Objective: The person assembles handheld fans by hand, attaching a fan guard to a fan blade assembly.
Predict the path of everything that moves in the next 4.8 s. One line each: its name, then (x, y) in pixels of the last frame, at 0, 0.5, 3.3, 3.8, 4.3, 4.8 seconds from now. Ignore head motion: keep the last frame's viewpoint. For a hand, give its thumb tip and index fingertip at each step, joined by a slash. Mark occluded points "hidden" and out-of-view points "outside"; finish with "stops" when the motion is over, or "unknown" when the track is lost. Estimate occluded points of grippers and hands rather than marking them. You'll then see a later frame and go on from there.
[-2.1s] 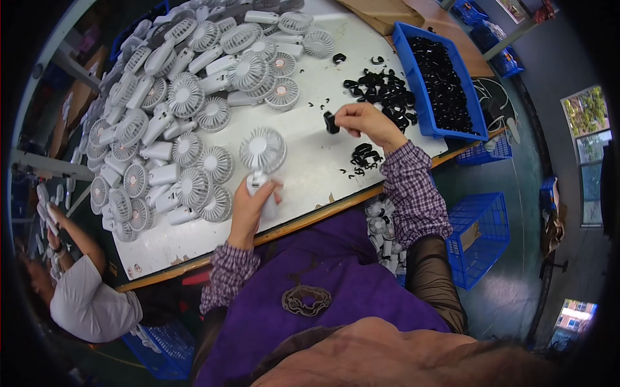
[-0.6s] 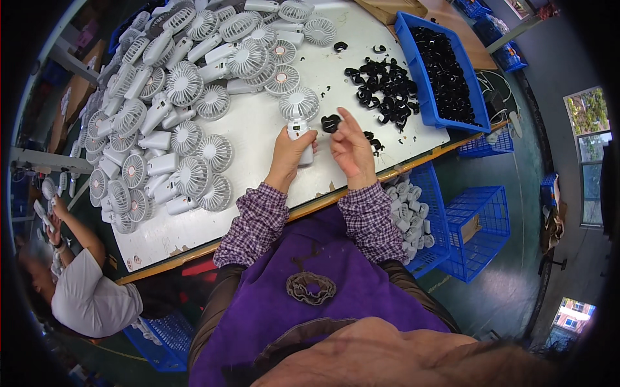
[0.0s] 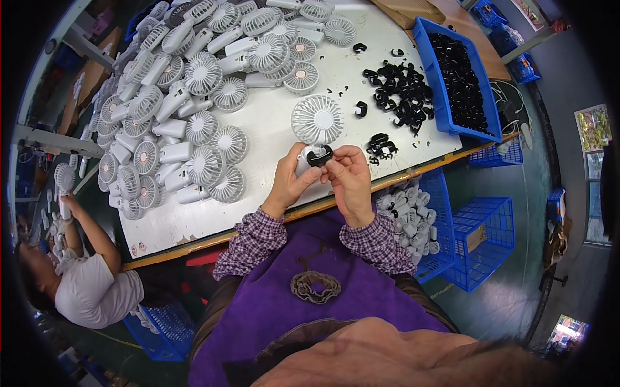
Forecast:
white handheld fan: (314, 135) (320, 152) hidden hidden hidden hidden
white handheld fan: hidden hidden (181, 209) (149, 232) (264, 168) (320, 178)
white handheld fan: hidden hidden (208, 221) (215, 218) (298, 120) (293, 120)
black curved plastic clip: (320, 156) (314, 167) hidden hidden hidden hidden
left hand: (320, 170)/(317, 153) (317, 169)/(314, 167) (179, 223)/(164, 208) (162, 234)/(161, 221) (240, 177)/(285, 183) (321, 204)/(306, 181)
right hand: (332, 162)/(338, 152) (328, 175)/(330, 183) (221, 248)/(197, 228) (237, 241)/(218, 211) (303, 145)/(306, 120) (329, 168)/(326, 145)

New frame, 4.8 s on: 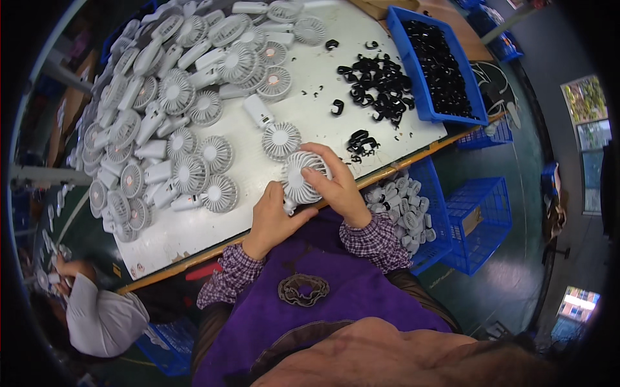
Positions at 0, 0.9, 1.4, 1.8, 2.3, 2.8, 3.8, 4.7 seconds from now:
white handheld fan: (301, 184) (242, 168) (284, 152) (290, 161) (312, 170) (336, 174) (408, 214) hidden
white handheld fan: (274, 131) (274, 131) (274, 131) (274, 131) (274, 131) (274, 131) (274, 131) (327, 196)
black curved plastic clip: (337, 106) (332, 108) (286, 173) (283, 181) (305, 178) (333, 184) hidden hidden
left hand: (307, 208)/(289, 187) (242, 188)/(251, 180) (290, 178)/(283, 171) (292, 180)/(284, 179) (298, 188)/(318, 200) (323, 197)/(340, 211) (237, 143)/(241, 133) (330, 215)/(312, 192)
right hand: (308, 174)/(303, 150) (338, 114)/(334, 111) (298, 184)/(295, 183) (313, 184)/(309, 189) (319, 143)/(318, 126) (346, 187)/(324, 171) (409, 225)/(411, 223) (337, 184)/(336, 168)

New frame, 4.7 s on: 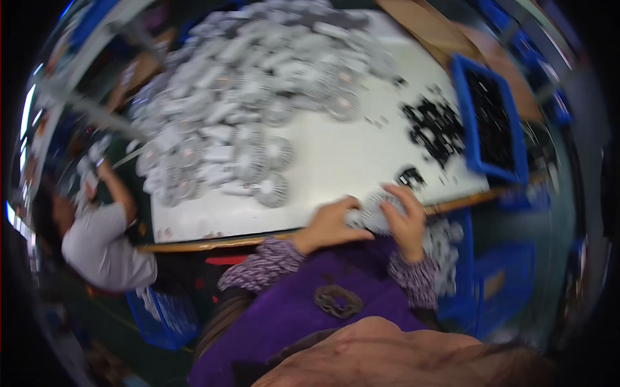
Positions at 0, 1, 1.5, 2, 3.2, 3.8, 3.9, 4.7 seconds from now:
white handheld fan: (373, 215) (336, 180) (357, 184) (353, 190) (410, 221) (434, 245) (434, 243) hidden
white handheld fan: (244, 165) (244, 165) (244, 165) (244, 165) (244, 165) (243, 168) (244, 165) (357, 219)
black curved plastic clip: hidden (419, 159) (362, 201) (344, 201) hidden hidden hidden hidden
left hand: (370, 234)/(360, 210) (337, 195)/(340, 192) (357, 207)/(349, 193) (350, 205)/(342, 201) (370, 226)/(378, 231) (235, 182)/(230, 165) (234, 183)/(230, 167) (351, 233)/(341, 232)
right hand: (385, 205)/(388, 190) (422, 170)/(420, 168) (377, 201)/(364, 206) (358, 216)/(358, 215) (418, 228)/(408, 203) (446, 243)/(445, 244) (446, 239)/(444, 239) (368, 203)/(367, 193)

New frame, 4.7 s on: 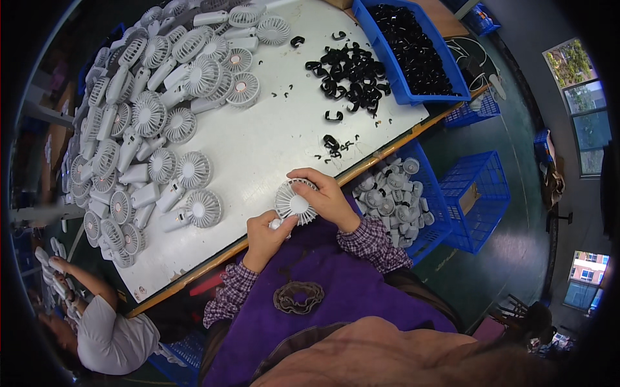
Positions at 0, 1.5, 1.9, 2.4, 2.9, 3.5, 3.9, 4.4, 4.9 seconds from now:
white handheld fan: (294, 206) (293, 180) (285, 177) (406, 183) (390, 198) hidden hidden hidden hidden
white handheld fan: (187, 179) (187, 179) (187, 179) (187, 179) (185, 181) (300, 209) (295, 206) (253, 168) (275, 166)
black curved plastic clip: (333, 117) (292, 190) (287, 186) hidden hidden hidden hidden hidden hidden
black curved plastic clip: hidden hidden hidden hidden hidden (330, 143) (330, 143) (328, 137) (280, 184)
left hand: (294, 222)/(285, 222) (287, 177)/(307, 213) (278, 208)/(300, 217) (238, 201)/(241, 195) (180, 199)/(173, 180) (304, 231)/(291, 210) (292, 218)/(285, 223) (247, 184)/(259, 180) (287, 189)/(277, 182)
right hand: (297, 187)/(292, 177) (295, 162)/(295, 131) (295, 185)/(277, 167) (417, 192)/(402, 176) (402, 195)/(401, 196) (298, 198)/(298, 178) (299, 188)/(298, 175) (337, 145)/(338, 141) (299, 187)/(295, 191)

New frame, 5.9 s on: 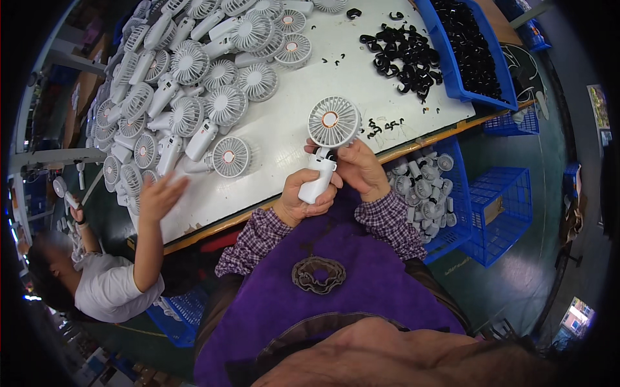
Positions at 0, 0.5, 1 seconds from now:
white handheld fan: (327, 142) (380, 165) (419, 183)
left hand: (315, 172)/(340, 182) (341, 184)/(350, 191) (210, 148)/(193, 136)
right hand: (341, 148)/(324, 127) (384, 174)/(375, 143) (434, 191)/(431, 194)

